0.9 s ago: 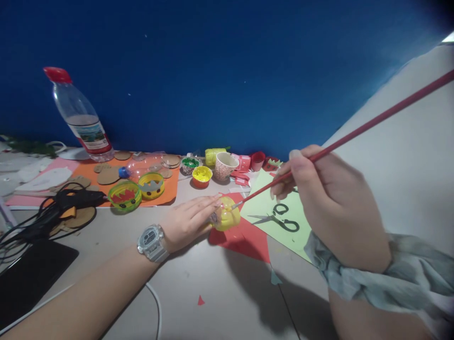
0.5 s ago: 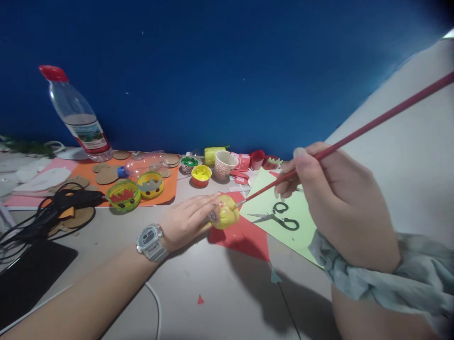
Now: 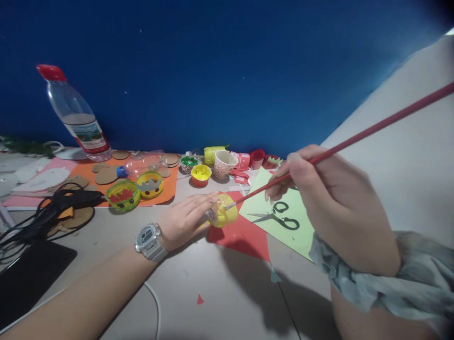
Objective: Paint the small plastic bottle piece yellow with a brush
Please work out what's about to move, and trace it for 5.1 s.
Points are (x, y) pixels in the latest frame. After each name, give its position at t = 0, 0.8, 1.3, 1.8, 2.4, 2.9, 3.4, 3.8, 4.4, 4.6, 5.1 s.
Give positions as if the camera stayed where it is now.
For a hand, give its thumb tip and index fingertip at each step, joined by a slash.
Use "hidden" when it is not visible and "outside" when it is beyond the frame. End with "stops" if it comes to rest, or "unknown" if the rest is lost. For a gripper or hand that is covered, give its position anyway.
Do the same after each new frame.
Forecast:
long red paintbrush: (335, 149) (236, 140) (235, 134) (314, 159) (319, 142) (328, 141) (316, 146) (324, 142) (322, 134) (332, 133) (332, 124)
small yellow-painted plastic bottle piece: (223, 211) (223, 220) (224, 220) (221, 214) (221, 211) (220, 208) (221, 208) (220, 206) (219, 204) (217, 203) (219, 207)
left hand: (214, 220)/(220, 199) (217, 234)/(221, 206) (216, 233)/(221, 208) (214, 226)/(217, 199) (212, 220)/(218, 198) (211, 218)/(215, 196) (213, 219)/(215, 196) (211, 218)/(214, 193) (209, 217)/(209, 190) (206, 214)/(208, 188) (206, 215)/(213, 195)
right hand: (298, 155)/(285, 176) (216, 148)/(217, 153) (212, 145)/(217, 152) (353, 124)/(318, 154) (291, 145)/(283, 165) (302, 142)/(293, 160) (289, 152)/(279, 165) (298, 145)/(287, 163) (301, 132)/(292, 153) (309, 132)/(297, 150) (286, 140)/(279, 161)

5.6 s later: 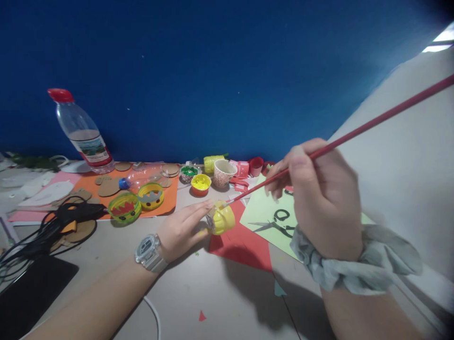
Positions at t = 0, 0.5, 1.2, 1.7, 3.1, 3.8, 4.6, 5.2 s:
long red paintbrush: (332, 145) (331, 137) (339, 141) (320, 144) (308, 146) (319, 150) (315, 154) (311, 158)
left hand: (209, 227)/(214, 206) (205, 225)/(210, 206) (208, 224)/(213, 203) (217, 229)/(220, 212) (217, 229)/(220, 211) (219, 231)/(218, 209) (223, 239)/(218, 212) (223, 239)/(217, 211)
right hand: (297, 152)/(287, 171) (284, 157)/(278, 175) (295, 156)/(289, 174) (272, 167)/(268, 180) (269, 170)/(266, 185) (269, 174)/(268, 186) (267, 176)/(260, 190) (267, 174)/(262, 190)

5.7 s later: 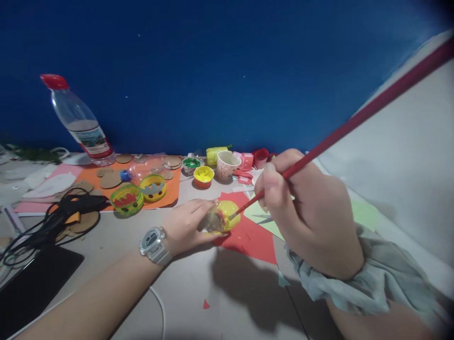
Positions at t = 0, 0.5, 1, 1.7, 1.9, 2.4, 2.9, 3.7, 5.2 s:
long red paintbrush: (319, 149) (315, 145) (347, 137) (350, 140) (344, 140) (355, 136) (274, 149) (263, 153) (347, 135)
left hand: (224, 235)/(217, 205) (221, 232)/(217, 204) (215, 227)/(218, 202) (215, 224)/(219, 201) (214, 223)/(219, 200) (212, 222)/(219, 198) (216, 229)/(223, 205) (217, 229)/(223, 204) (215, 225)/(219, 203)
right hand: (266, 174)/(265, 193) (270, 168)/(265, 186) (307, 143)/(293, 167) (287, 160)/(284, 174) (283, 163)/(281, 173) (300, 150)/(295, 165) (243, 158)/(239, 161) (237, 160)/(237, 160) (302, 152)/(288, 168)

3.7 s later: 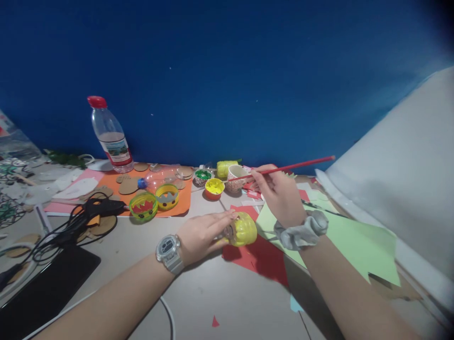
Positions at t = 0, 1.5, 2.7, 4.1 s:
long red paintbrush: (278, 169) (362, 160) (378, 163) (375, 157)
left hand: (230, 241)/(237, 216) (229, 237)/(233, 215) (225, 235)/(236, 213) (224, 232)/(232, 209)
right hand: (253, 175)/(252, 174) (321, 172)/(308, 186) (338, 170)/(320, 186) (323, 172)/(312, 187)

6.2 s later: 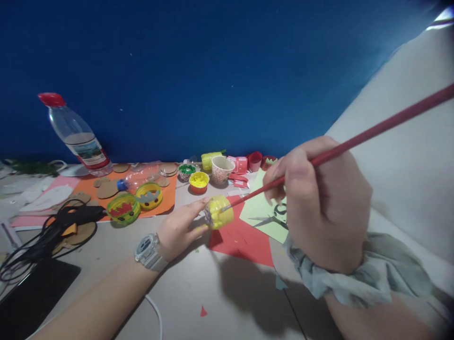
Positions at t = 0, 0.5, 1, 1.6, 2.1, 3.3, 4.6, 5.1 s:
long red paintbrush: (335, 152) (333, 156) (327, 149) (334, 144) (326, 143) (324, 139) (313, 142) (307, 153)
small yellow-painted plastic bottle piece: (219, 212) (219, 212) (218, 213) (220, 215) (223, 218) stops
left hand: (207, 223)/(209, 199) (207, 223)/(210, 199) (205, 224)/(209, 200) (208, 226)/(213, 201) (211, 228)/(218, 203) (214, 231)/(221, 205) stops
right hand: (285, 164)/(276, 178) (284, 168)/(275, 183) (286, 159)/(274, 177) (293, 155)/(279, 170) (280, 160)/(273, 176) (278, 161)/(272, 176) (266, 167)/(261, 182) (259, 176)/(256, 190)

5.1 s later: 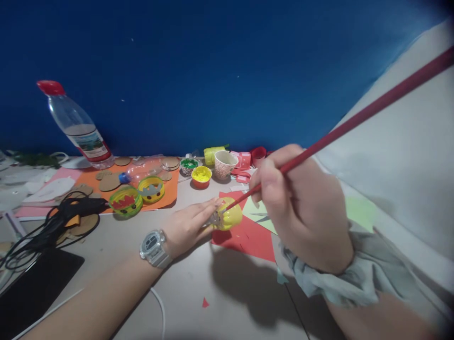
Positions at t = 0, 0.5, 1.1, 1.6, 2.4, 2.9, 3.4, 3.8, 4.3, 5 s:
long red paintbrush: (319, 145) (303, 159) (287, 171) (282, 171) (312, 152) (326, 151) (315, 159) (327, 155) (336, 168) (349, 149)
small yellow-painted plastic bottle piece: (226, 214) (226, 215) (224, 214) (222, 211) (222, 205) (222, 205) (220, 205) (218, 204) (223, 207) (227, 207)
left hand: (217, 226)/(223, 202) (220, 229)/(219, 206) (220, 227)/(217, 202) (217, 225)/(214, 196) (217, 217)/(212, 185) (216, 217)/(212, 187) (217, 217)/(213, 186) (215, 216)/(208, 184) (219, 218)/(205, 182) (226, 217)/(211, 184)

